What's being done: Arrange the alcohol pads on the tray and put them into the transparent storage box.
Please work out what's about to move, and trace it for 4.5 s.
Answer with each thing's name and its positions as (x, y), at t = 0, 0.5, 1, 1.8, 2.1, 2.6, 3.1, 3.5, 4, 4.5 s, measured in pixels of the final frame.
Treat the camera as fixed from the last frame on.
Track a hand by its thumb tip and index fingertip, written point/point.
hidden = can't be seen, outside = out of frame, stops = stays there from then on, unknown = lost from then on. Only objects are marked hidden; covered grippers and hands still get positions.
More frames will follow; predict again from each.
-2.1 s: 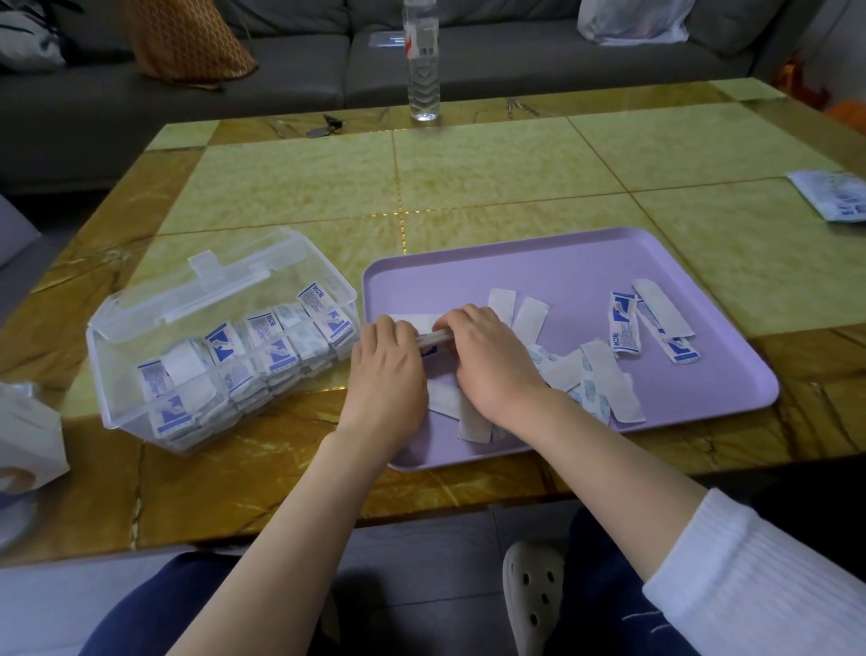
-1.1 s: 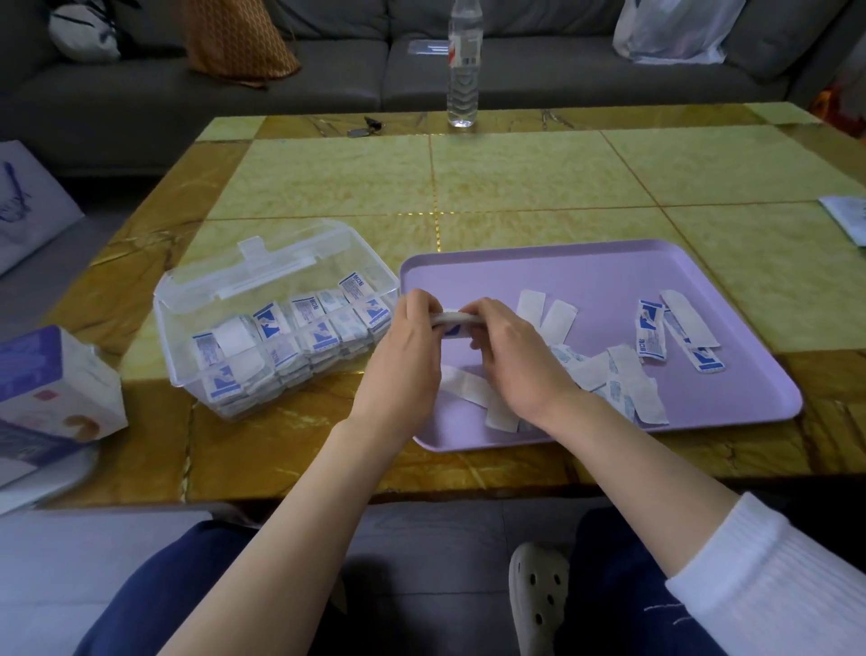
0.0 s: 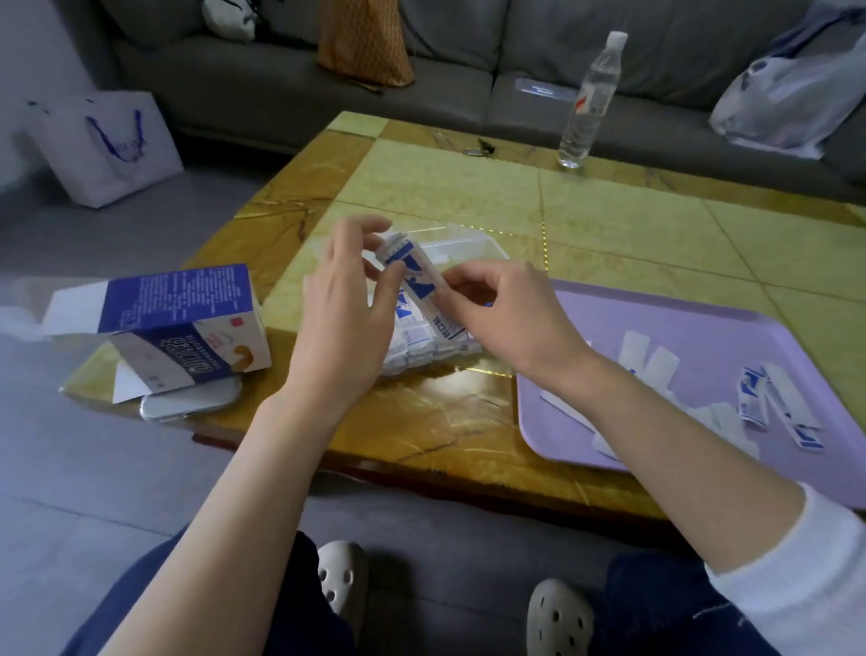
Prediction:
stack of white and blue alcohol pads: (421, 284) (364, 289) (355, 309) (381, 321) stops
stack of white and blue alcohol pads: hidden hidden hidden hidden hidden hidden hidden (633, 355) (590, 356) (581, 364)
left hand: (398, 256)/(392, 221) (340, 293)/(327, 259) (340, 294)/(327, 257) (340, 294)/(326, 254) (341, 296)/(327, 254) (342, 296)/(328, 254) (411, 302)/(429, 258) (546, 374)/(561, 335) (556, 358)/(582, 320) (557, 355)/(557, 335)
right hand: (429, 285)/(425, 291) (378, 299)/(388, 309) (368, 320)/(374, 321) (396, 297)/(405, 307) (402, 309)/(401, 310) (398, 315)/(400, 311) (515, 281)/(518, 264) (611, 352)/(644, 329) (578, 366)/(601, 331) (577, 375)/(592, 365)

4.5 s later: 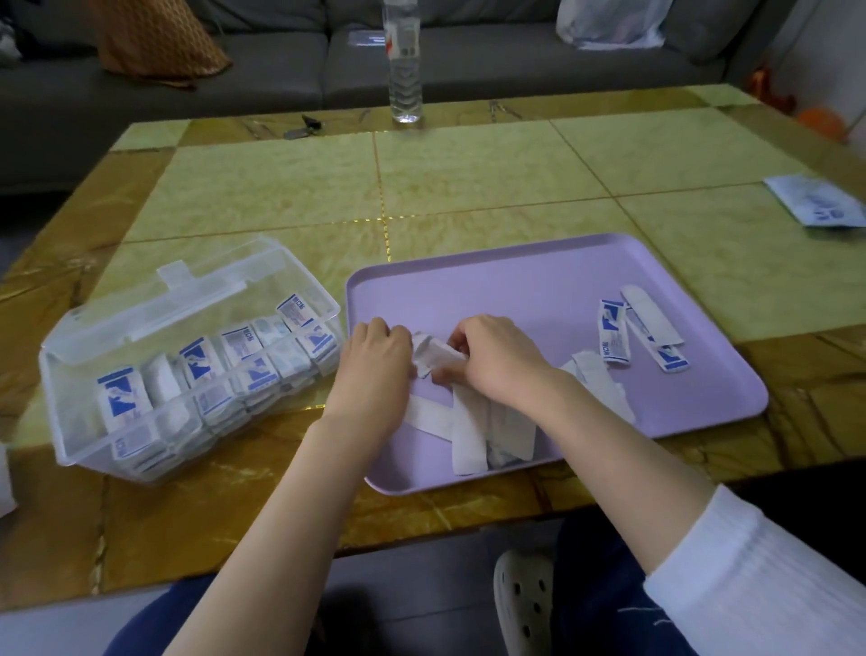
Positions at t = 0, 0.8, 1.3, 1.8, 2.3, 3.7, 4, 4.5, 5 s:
stack of white and blue alcohol pads: (434, 356) (464, 346) (475, 396) (453, 401) (444, 321) (469, 322) (466, 316) (434, 331) (421, 346)
left hand: (405, 355)/(404, 331) (452, 353)/(427, 352) (455, 407)/(413, 373) (450, 418)/(417, 423) (441, 357)/(435, 355) (440, 405)/(413, 381) (402, 373)/(407, 379) (421, 360)/(427, 350) (436, 355)/(435, 341)
right hand: (430, 372)/(447, 352) (491, 330)/(479, 315) (480, 394)/(511, 376) (441, 407)/(450, 403) (441, 320)/(470, 295) (469, 313)/(488, 297) (468, 306)/(484, 291) (432, 321)/(452, 305) (417, 351)/(429, 325)

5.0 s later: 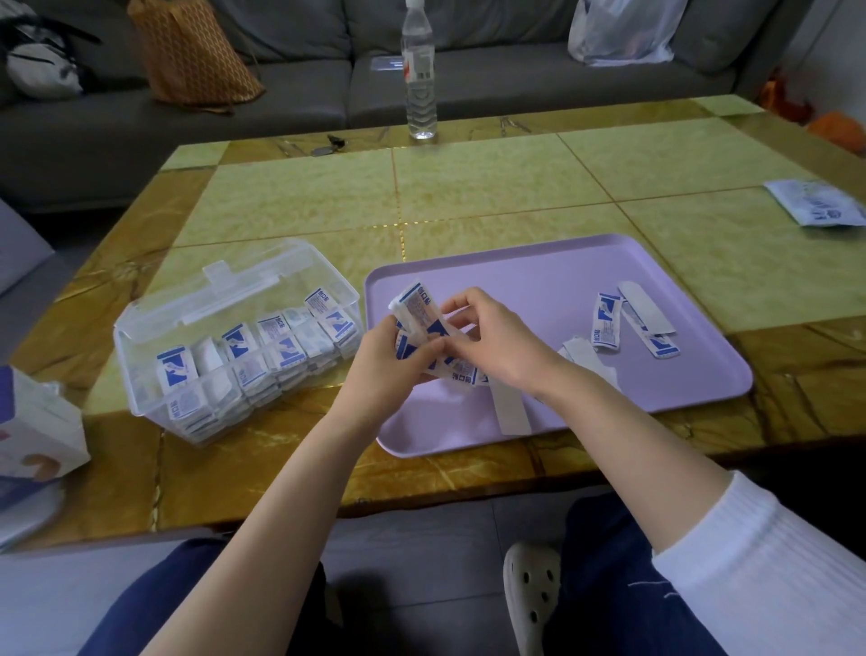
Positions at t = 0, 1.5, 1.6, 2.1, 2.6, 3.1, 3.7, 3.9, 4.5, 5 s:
stack of white and blue alcohol pads: (430, 329) (436, 355) (433, 355) (430, 359) (431, 361) (426, 356) (328, 362) (259, 363) (162, 290) (197, 356)
left hand: (442, 335)/(442, 324) (409, 363)/(409, 347) (411, 367)/(418, 344) (410, 385)/(405, 390) (403, 377)/(406, 362) (383, 367)/(403, 354) (292, 357)/(296, 354) (228, 358)/(236, 349) (113, 362)/(93, 323) (138, 395)/(128, 347)
right hand: (426, 333)/(438, 312) (466, 352)/(444, 339) (463, 358)/(431, 335) (445, 365)/(432, 342) (449, 351)/(420, 351) (426, 354)/(426, 355) (339, 375)/(337, 362) (263, 374)/(277, 361) (168, 301)/(189, 313) (195, 363)/(216, 365)

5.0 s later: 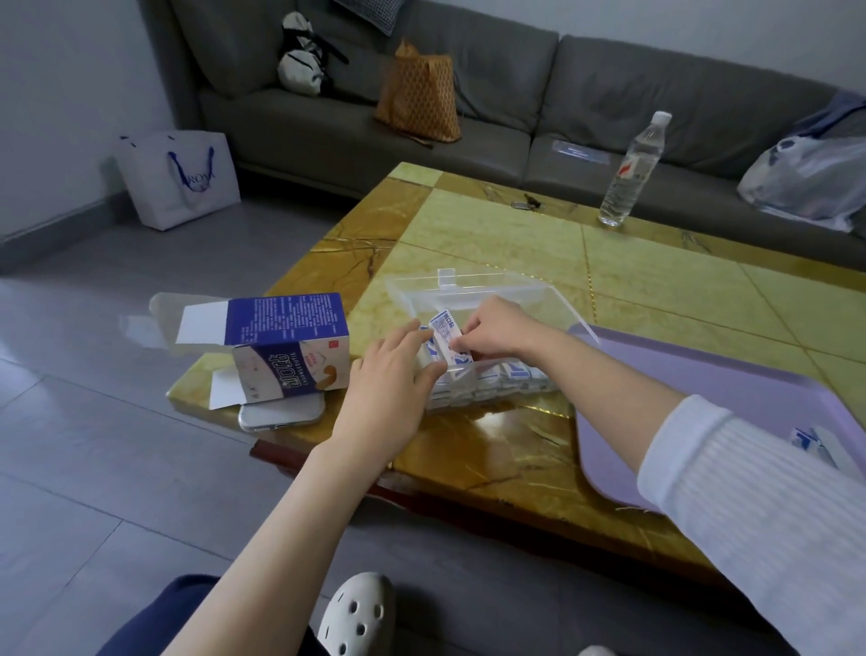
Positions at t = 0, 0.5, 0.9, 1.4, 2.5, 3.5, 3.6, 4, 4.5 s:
stack of white and blue alcohol pads: hidden hidden hidden hidden hidden (755, 483) (755, 483) (722, 459) (714, 457)
left hand: (443, 355)/(436, 316) (442, 355)/(433, 318) (444, 356)/(435, 317) (445, 355)/(433, 314) (577, 372)/(595, 346) (698, 448)/(682, 412) (701, 456)/(683, 423) (725, 509)/(693, 428) (699, 487)/(661, 441)
right hand: (449, 345)/(463, 353) (471, 337)/(482, 347) (462, 346)/(479, 345) (454, 351)/(475, 350) (635, 343)/(635, 332) (798, 467)/(815, 456) (782, 461)/(780, 437) (715, 506)/(738, 442) (720, 485)/(728, 443)

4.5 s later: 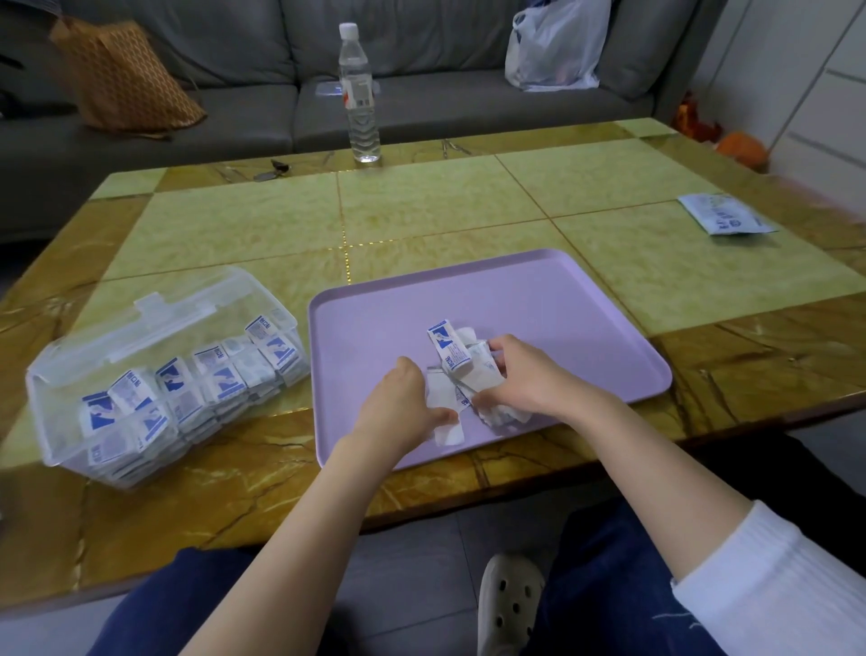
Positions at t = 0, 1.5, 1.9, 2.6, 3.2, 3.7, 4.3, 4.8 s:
stack of white and blue alcohol pads: (463, 375) (417, 339) (446, 329) (446, 365) (446, 369) (441, 373) (386, 389) (286, 421)
left hand: (456, 411)/(418, 381) (417, 328)/(427, 357) (420, 339)/(395, 301) (417, 357)/(419, 352) (422, 394)/(417, 373) (418, 389)/(416, 371) (363, 384)/(364, 380) (251, 397)/(269, 378)
right hand: (471, 401)/(478, 352) (418, 356)/(419, 317) (467, 329)/(454, 327) (465, 360)/(453, 354) (469, 372)/(442, 345) (461, 365)/(444, 368) (389, 363)/(383, 380) (280, 391)/(269, 407)

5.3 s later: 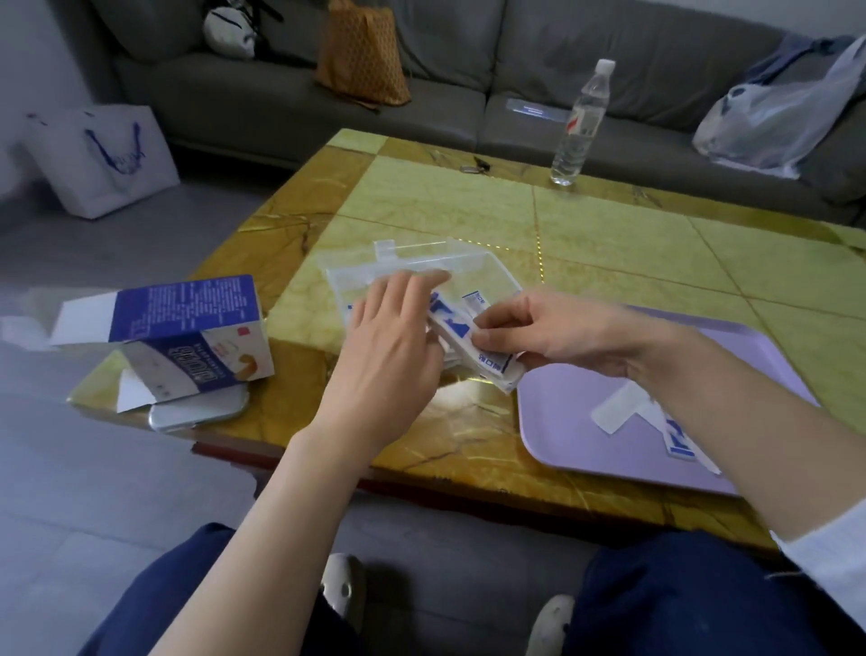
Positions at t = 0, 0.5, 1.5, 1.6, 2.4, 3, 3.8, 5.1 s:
stack of white and blue alcohol pads: (472, 335) (436, 292) (389, 323) (388, 323) (438, 322) stops
small bunch of alcohol pads: (656, 367) (656, 367) (656, 367) (656, 367) (656, 367) (609, 384) (618, 411) (588, 424)
left hand: (423, 333)/(440, 281) (347, 308)/(336, 276) (350, 311)/(335, 285) (350, 312)/(335, 286) (391, 322)/(406, 293) (568, 394)/(564, 373) (604, 406)/(585, 373) (581, 446)/(578, 388)
right hand: (466, 341)/(458, 351) (438, 296)/(448, 298) (402, 301)/(415, 314) (393, 311)/(410, 326) (491, 264)/(490, 252) (595, 383)/(598, 365) (621, 429)/(624, 402) (575, 436)/(603, 401)

